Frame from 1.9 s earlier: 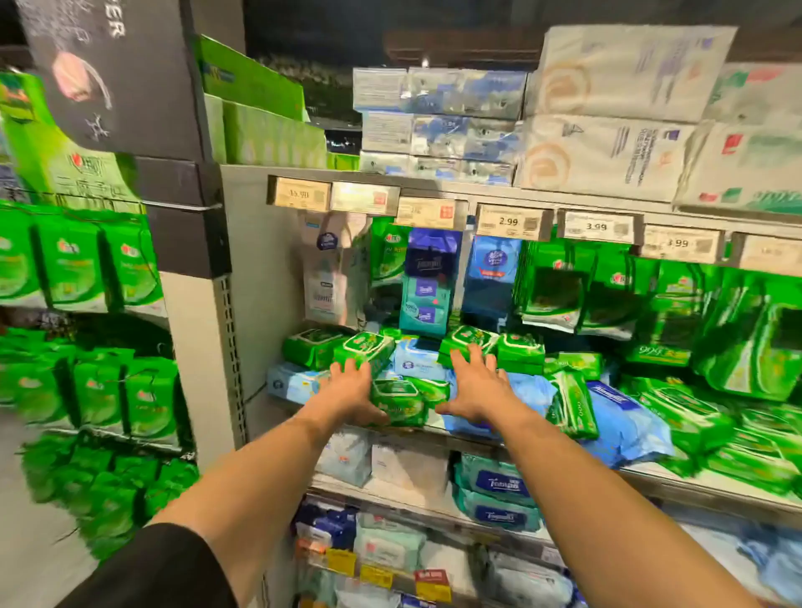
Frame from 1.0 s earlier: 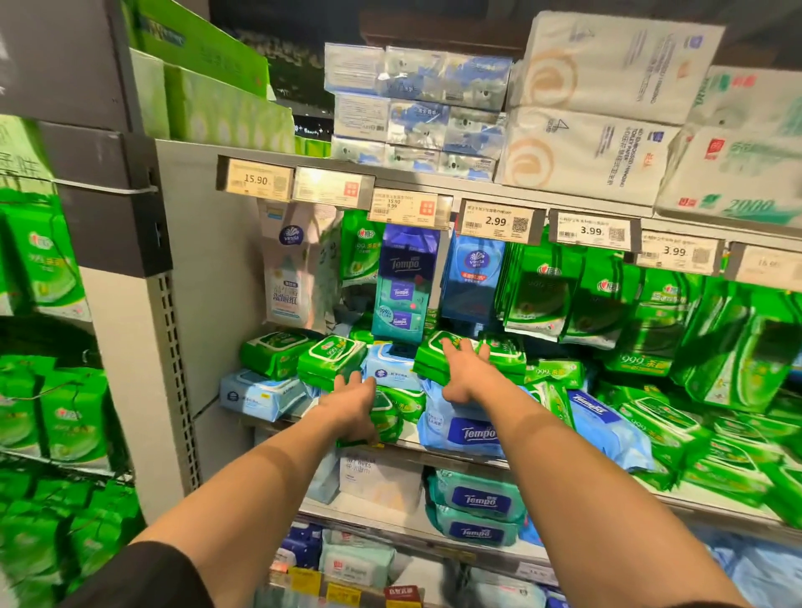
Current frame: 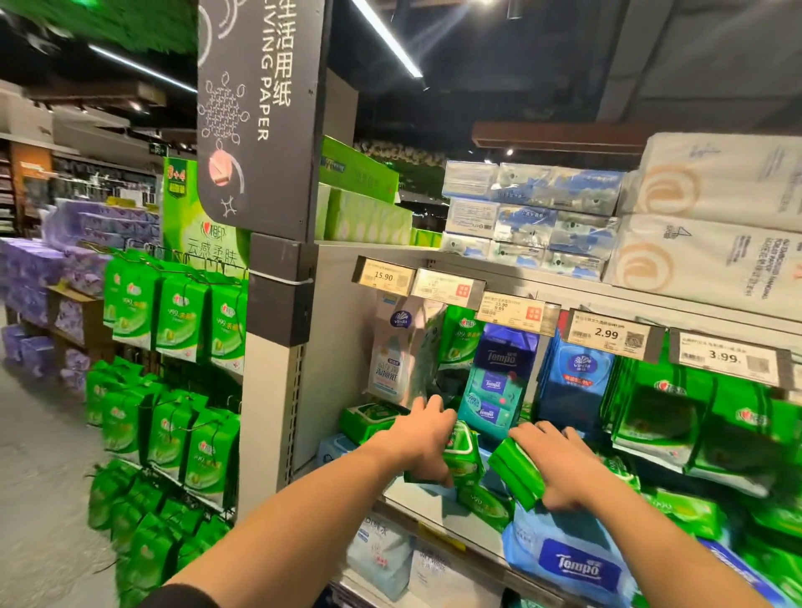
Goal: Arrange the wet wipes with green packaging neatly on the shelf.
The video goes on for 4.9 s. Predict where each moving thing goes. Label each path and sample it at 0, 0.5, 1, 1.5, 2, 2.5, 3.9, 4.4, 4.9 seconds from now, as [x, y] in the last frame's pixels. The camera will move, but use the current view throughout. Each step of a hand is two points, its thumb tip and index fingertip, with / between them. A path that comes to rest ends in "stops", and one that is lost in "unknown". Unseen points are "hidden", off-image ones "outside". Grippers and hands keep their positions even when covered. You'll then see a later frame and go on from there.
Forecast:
small green wet wipes pack: [451, 454] [543, 482] outside outside outside outside outside outside outside
small green wet wipes pack: [524, 470] [614, 490] outside outside outside outside outside outside outside
left hand: [451, 487]/[446, 429] [543, 523]/[541, 441] outside outside outside outside outside outside outside
right hand: [539, 494]/[508, 428] [620, 538]/[616, 448] outside outside outside outside outside outside outside

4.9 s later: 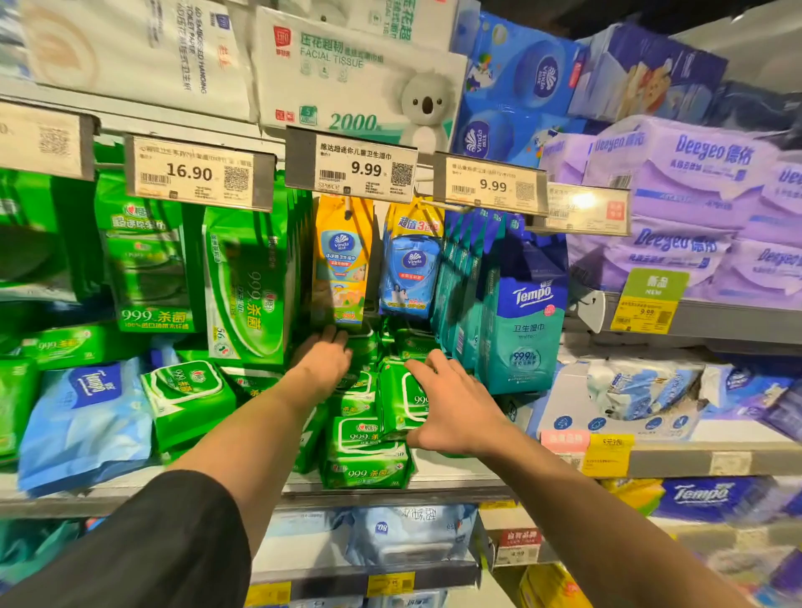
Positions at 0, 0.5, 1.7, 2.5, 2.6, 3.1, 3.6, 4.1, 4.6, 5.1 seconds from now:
small green wet wipes pack: [405, 397] [397, 399] [395, 401] [379, 393] [377, 384] [373, 337] [356, 365] [350, 364] [343, 374] [351, 362]
left hand: [332, 366]/[344, 352] [342, 365]/[362, 326] [352, 345]/[357, 339] [334, 357]/[341, 345] [334, 357]/[337, 342] [316, 409]/[307, 403] [305, 424]/[288, 413] [313, 425]/[293, 408] [314, 427]/[294, 406] [366, 421]/[354, 400]
right hand: [404, 436]/[406, 357] [399, 436]/[398, 360] [398, 435]/[398, 361] [386, 428]/[380, 357] [379, 423]/[380, 349] [361, 359]/[378, 318] [346, 384]/[360, 333] [341, 377]/[356, 338] [336, 384]/[345, 344] [387, 406]/[404, 367]

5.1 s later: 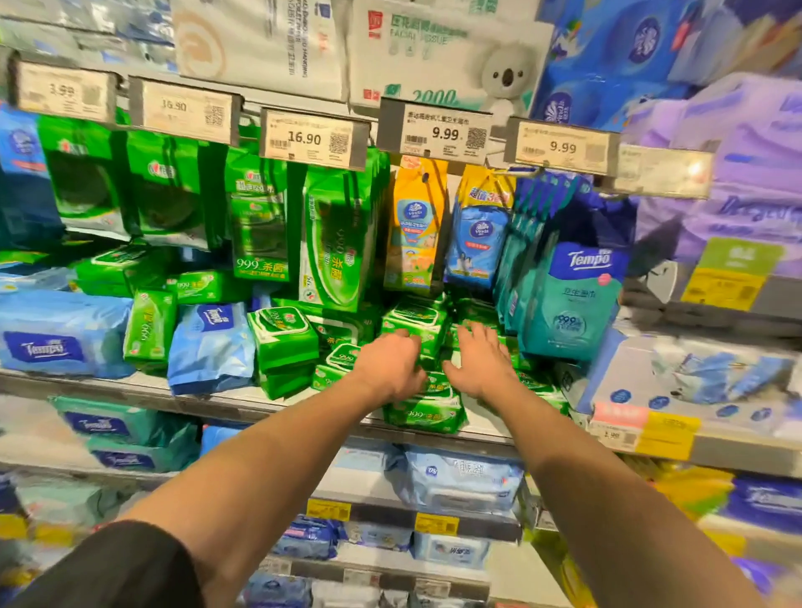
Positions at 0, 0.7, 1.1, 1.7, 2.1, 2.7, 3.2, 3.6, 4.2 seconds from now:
small green wet wipes pack: [541, 391] [515, 408] [511, 407] [507, 415] [502, 413] [506, 413] [497, 412] [501, 392] [476, 343]
left hand: [423, 369]/[414, 351] [477, 392]/[464, 368] [473, 384]/[458, 366] [462, 383]/[441, 367] [462, 383]/[442, 369] [464, 383]/[440, 373] [453, 382]/[423, 364] [442, 383]/[413, 366] [441, 381]/[414, 362]
right hand: [443, 361]/[461, 328] [488, 412]/[523, 381] [493, 367]/[520, 377] [491, 372]/[494, 353] [488, 368]/[492, 373] [492, 360]/[492, 368] [468, 430]/[515, 394] [467, 394]/[524, 377] [450, 348]/[503, 343]

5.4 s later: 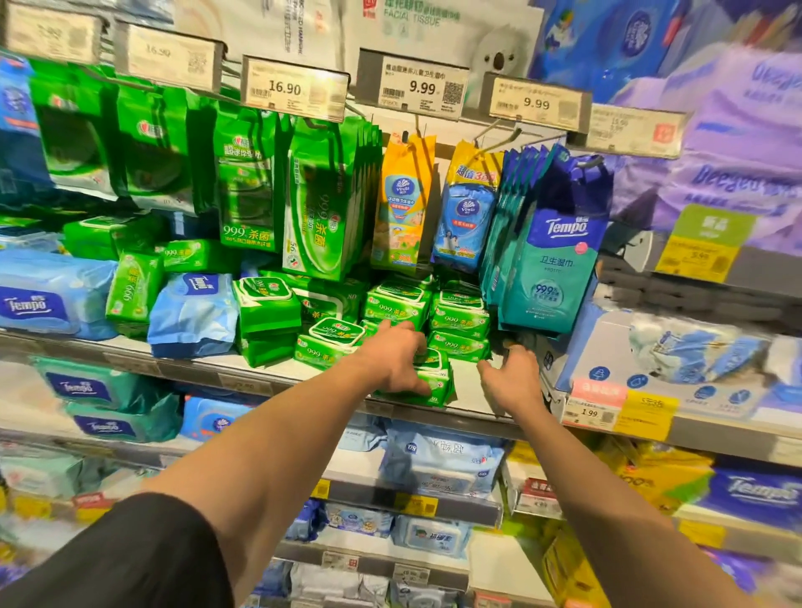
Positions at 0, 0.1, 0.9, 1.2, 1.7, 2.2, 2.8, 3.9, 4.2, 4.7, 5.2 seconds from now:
small green wet wipes pack: [419, 377] [431, 376] [451, 353] [453, 352] [504, 354] [504, 357] [502, 361] [497, 362] [499, 361] [478, 374] [478, 374]
small green wet wipes pack: [331, 343] [331, 343] [331, 343] [348, 347] [391, 360] [442, 363] [435, 366] [424, 366] [424, 366] [424, 356] [421, 359]
left hand: [432, 393]/[421, 350] [445, 393]/[431, 353] [406, 381]/[401, 319] [375, 349]/[330, 317] [420, 367]/[385, 328] [470, 364]/[433, 334] [466, 372]/[422, 334] [406, 387]/[389, 351] [378, 377]/[369, 345] [358, 372]/[350, 347] [367, 359]/[357, 344]
right hand: [479, 362]/[499, 359] [486, 366]/[501, 358] [409, 378]/[446, 338] [423, 372]/[449, 341] [473, 369]/[497, 332] [472, 377]/[498, 350] [473, 375]/[495, 361] [478, 380]/[492, 341] [478, 382]/[492, 341] [372, 359]/[427, 344] [388, 377]/[427, 347]

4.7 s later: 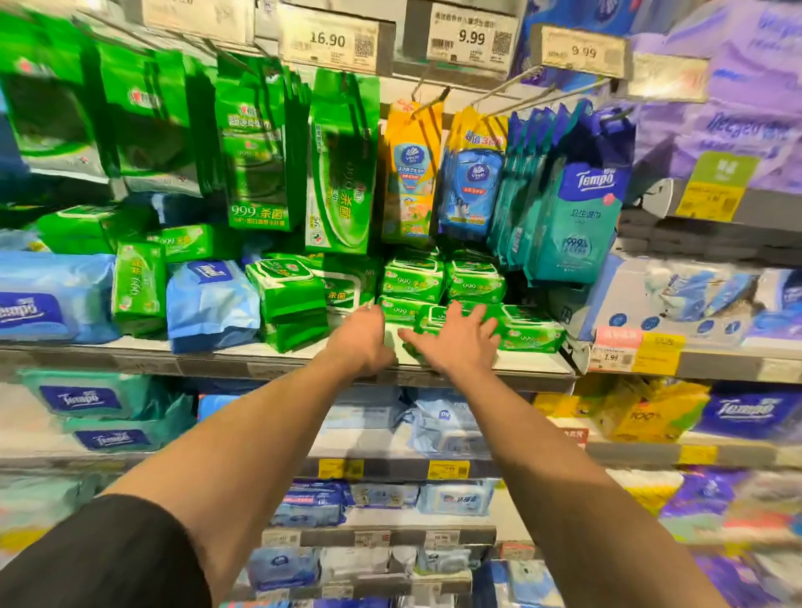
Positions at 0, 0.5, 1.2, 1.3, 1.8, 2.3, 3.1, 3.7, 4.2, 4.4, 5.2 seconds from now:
small green wet wipes pack: [454, 322] [452, 325] [535, 317] [537, 314] [523, 302] [521, 301] [536, 305] stops
small green wet wipes pack: [287, 283] [287, 283] [287, 283] [287, 283] [287, 283] [287, 283] [283, 276] [298, 285] [451, 330] [457, 329] [462, 323]
small green wet wipes pack: [139, 286] [139, 286] [139, 286] [139, 286] [139, 286] [139, 286] [139, 286] [140, 273] [144, 269] [151, 276] [142, 258]
left hand: [392, 345]/[378, 322] [399, 332]/[383, 319] [416, 329]/[398, 320] [416, 330]/[400, 321] [394, 326]/[380, 313] [373, 329]/[359, 316] [223, 298]/[196, 284] [155, 305]/[114, 282] [171, 271]/[118, 257] [175, 266]/[118, 250] [170, 249]/[127, 234]
right hand: [406, 329]/[455, 310] [423, 347]/[455, 313] [511, 339]/[540, 306] [512, 332]/[542, 302] [504, 312]/[533, 312] [491, 323]/[538, 306] [247, 283]/[293, 268] [290, 313]/[308, 279] [459, 346]/[454, 308] [469, 347]/[460, 308] [455, 345]/[457, 292]

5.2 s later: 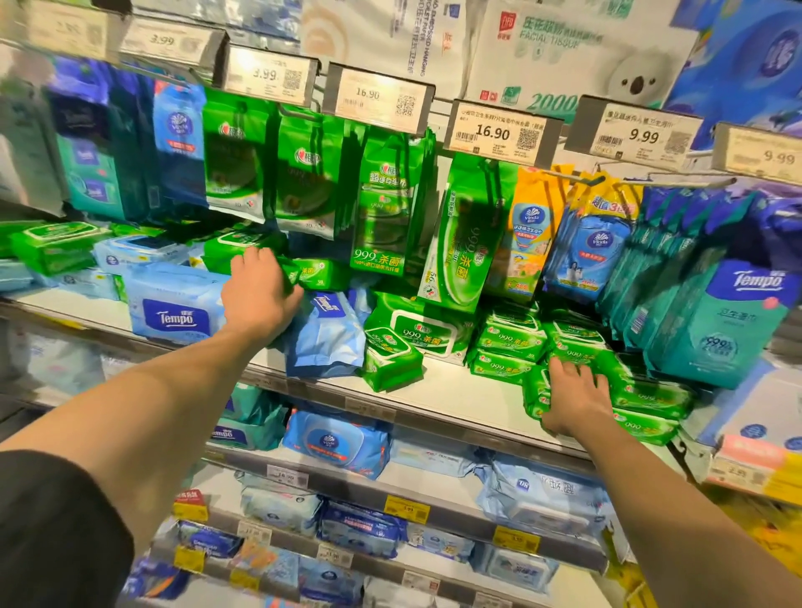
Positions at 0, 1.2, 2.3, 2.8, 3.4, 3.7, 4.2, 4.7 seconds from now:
small green wet wipes pack: [555, 392] [573, 396] stops
small green wet wipes pack: [278, 291] [376, 310] [511, 387] [508, 380] [496, 376] stops
small green wet wipes pack: [391, 359] [391, 359] [391, 359] [391, 359] [391, 359] [389, 358] [394, 359] [407, 370]
left hand: [301, 286]/[270, 269] [361, 331]/[371, 287] [516, 402]/[520, 366] [493, 389]/[511, 360] [448, 364]/[439, 340] [346, 316]/[329, 309] [325, 294]/[297, 268] [346, 282]/[322, 265]
right hand: [547, 416]/[555, 359] [523, 400]/[508, 379] [560, 436]/[579, 381] [541, 419]/[552, 380] [477, 397]/[499, 361] [374, 384]/[404, 333] [371, 373]/[388, 340] [402, 387]/[413, 350]

